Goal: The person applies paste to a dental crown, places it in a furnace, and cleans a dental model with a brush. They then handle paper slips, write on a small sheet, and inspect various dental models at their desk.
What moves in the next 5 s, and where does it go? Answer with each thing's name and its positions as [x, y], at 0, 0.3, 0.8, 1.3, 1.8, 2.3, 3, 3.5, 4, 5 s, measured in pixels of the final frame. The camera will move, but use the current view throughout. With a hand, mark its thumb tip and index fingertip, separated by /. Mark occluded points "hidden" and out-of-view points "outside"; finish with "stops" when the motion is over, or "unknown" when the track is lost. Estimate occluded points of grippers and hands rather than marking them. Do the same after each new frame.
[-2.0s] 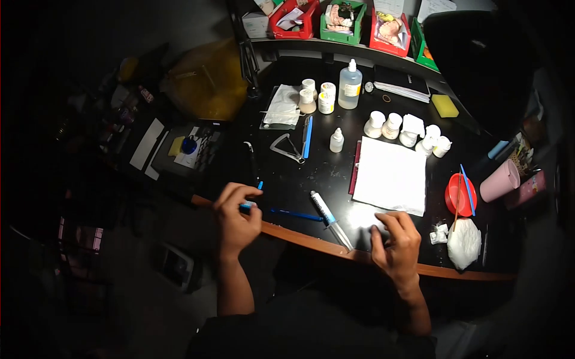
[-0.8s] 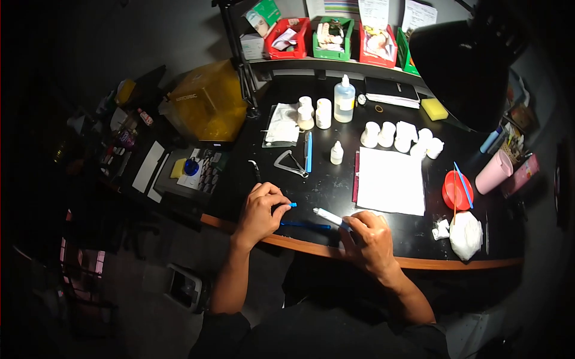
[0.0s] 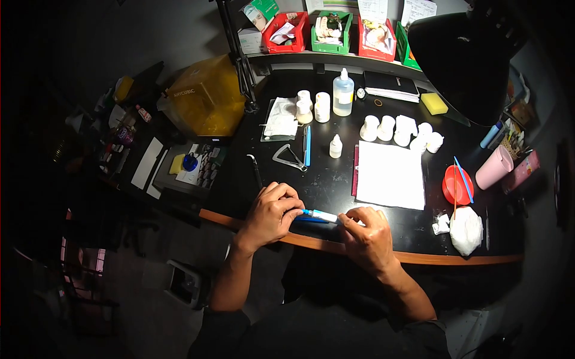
white paste syringe: [336, 219] [333, 240] [338, 188] [341, 195] [348, 165] [345, 177] stops
small blue syringe cap: [306, 213] [309, 223] [332, 174] [338, 175] [347, 153] stops
blue toothbrush: [307, 220] [307, 220] [307, 220] [321, 201] [334, 169] [322, 172] stops
folded handwritten paper slip: [282, 33] [282, 33] [282, 33] [282, 33] [282, 33] [282, 33] [280, 36] [283, 35] [279, 29] [305, 102]
left hand: [301, 211]/[302, 208] [301, 220]/[306, 214] [272, 222]/[275, 213] [314, 209]/[314, 191] [324, 177]/[328, 158] [313, 121]/[309, 130] [312, 133]/[303, 139] [312, 132]/[304, 140] [312, 135]/[305, 142] [282, 111]/[281, 105]
right hand: [345, 228]/[341, 218] [338, 247]/[332, 240] [337, 209]/[340, 200] [338, 219]/[340, 206] [342, 189]/[345, 182] [330, 171]/[328, 159] [281, 32]/[278, 27] [274, 29]/[276, 26] [273, 24]/[277, 21] [313, 86]/[318, 86]

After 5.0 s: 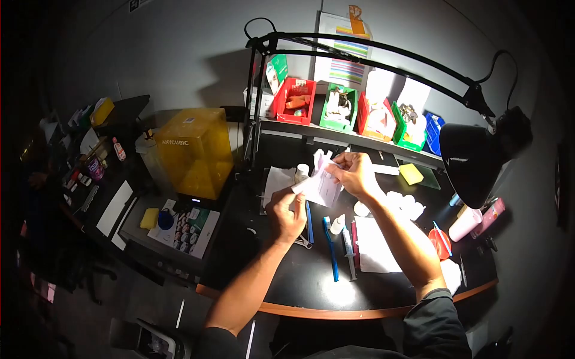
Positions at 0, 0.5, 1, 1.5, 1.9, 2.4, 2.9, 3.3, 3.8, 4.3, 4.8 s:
folded handwritten paper slip: [320, 182] [301, 173] [312, 180] [312, 178] [311, 177] stops
left hand: [302, 191]/[301, 184] [289, 180]/[288, 193] [298, 186]/[296, 187] [297, 198]/[293, 177] [297, 200]/[292, 174] stops
right hand: [329, 167]/[332, 167] [318, 168]/[320, 170] [334, 132]/[331, 133] [334, 128]/[329, 130] [333, 127]/[329, 130] [332, 123]/[327, 126] stops

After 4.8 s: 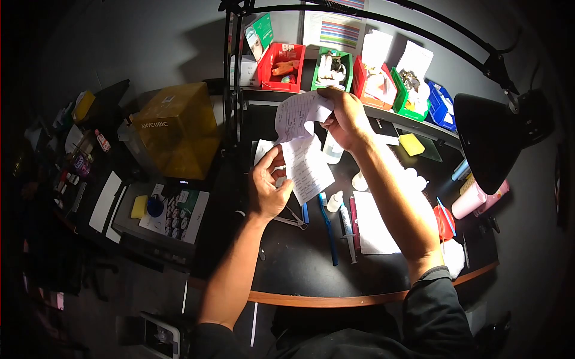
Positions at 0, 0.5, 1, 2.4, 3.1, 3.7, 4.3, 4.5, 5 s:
right hand: [323, 90]/[316, 91] [324, 89]/[318, 93] [324, 91]/[319, 94] [325, 95]/[316, 93] [326, 93]/[319, 95] [324, 93]/[321, 94] [327, 98]/[321, 98] [328, 99]/[321, 99] [326, 101]/[322, 103]

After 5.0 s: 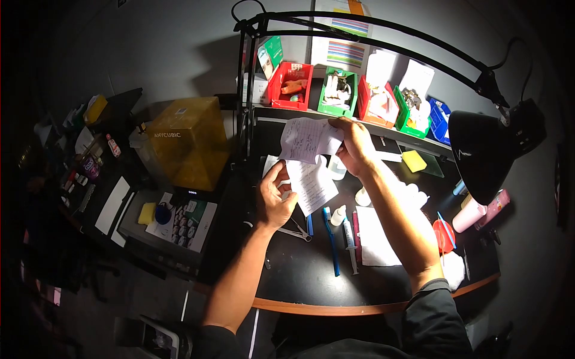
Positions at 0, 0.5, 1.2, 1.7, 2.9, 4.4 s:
folded handwritten paper slip: [308, 163] [298, 160] [269, 170] [275, 176] [296, 208] [250, 181]
black swing-arm desk lamp: [483, 151] [483, 151] [483, 151] [470, 153] [481, 153] [481, 153]
black notebook with papers: [387, 148] [387, 148] [387, 148] [387, 148] [377, 144] [375, 147]
left hand: [294, 192]/[286, 160] [281, 176]/[279, 161] [260, 172]/[258, 165] [261, 175]/[260, 168] [290, 200]/[293, 197] [234, 173]/[236, 167]
right hand: [332, 121]/[328, 122] [320, 136]/[319, 141] [416, 163]/[413, 161] [458, 182]/[455, 170] [397, 159]/[396, 143] [390, 165]/[390, 166]

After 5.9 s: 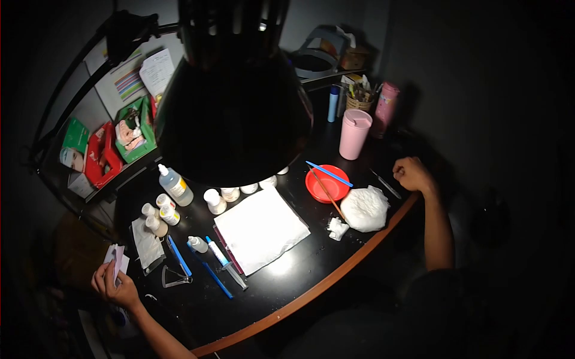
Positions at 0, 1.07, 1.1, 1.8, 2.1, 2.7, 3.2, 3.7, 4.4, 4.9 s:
folded handwritten paper slip: [116, 263] [128, 267] [129, 268] [153, 310] [190, 328] [204, 313] [210, 318] [200, 316] [197, 315] [195, 316]
black pen: hidden hidden hidden hidden hidden [223, 241] [182, 289] [187, 295] stops
left hand: [110, 269]/[111, 261] [119, 270]/[115, 267] [119, 271]/[115, 266] [141, 309]/[110, 304] [187, 333]/[166, 322] [224, 319]/[190, 305] [233, 323]/[228, 330] [233, 321]/[226, 323] [235, 325]/[229, 328] [234, 326]/[227, 328]
right hand: [396, 174]/[396, 171] [255, 147]/[251, 146] [253, 149]/[249, 149] [246, 162]/[242, 161] [239, 149]/[236, 145] [208, 259]/[189, 242] [175, 308]/[174, 305] [182, 312]/[186, 307] stops

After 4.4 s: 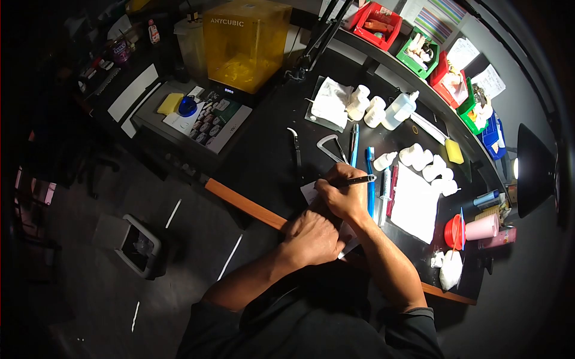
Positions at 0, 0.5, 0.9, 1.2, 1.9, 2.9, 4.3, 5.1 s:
folded handwritten paper slip: [314, 197] [313, 195] [331, 204] [347, 213] [343, 216] [321, 195] [325, 197] [361, 226]
black pen: [350, 181] [352, 180] [372, 179] [407, 205] [387, 246] [362, 191] [369, 190] [377, 255]
left hand: [340, 241]/[322, 235] [340, 241]/[323, 234] [354, 259]/[328, 227] [350, 253]/[349, 195] [336, 205]/[338, 195] [343, 248]/[328, 242] [345, 244]/[341, 220] [355, 238]/[355, 225]
right hand: [322, 182]/[328, 184] [320, 181]/[331, 185] [346, 169]/[352, 178] [389, 184]/[391, 196] [365, 229]/[370, 227] [329, 188]/[336, 190] [344, 181]/[350, 189] [372, 235]/[381, 233]

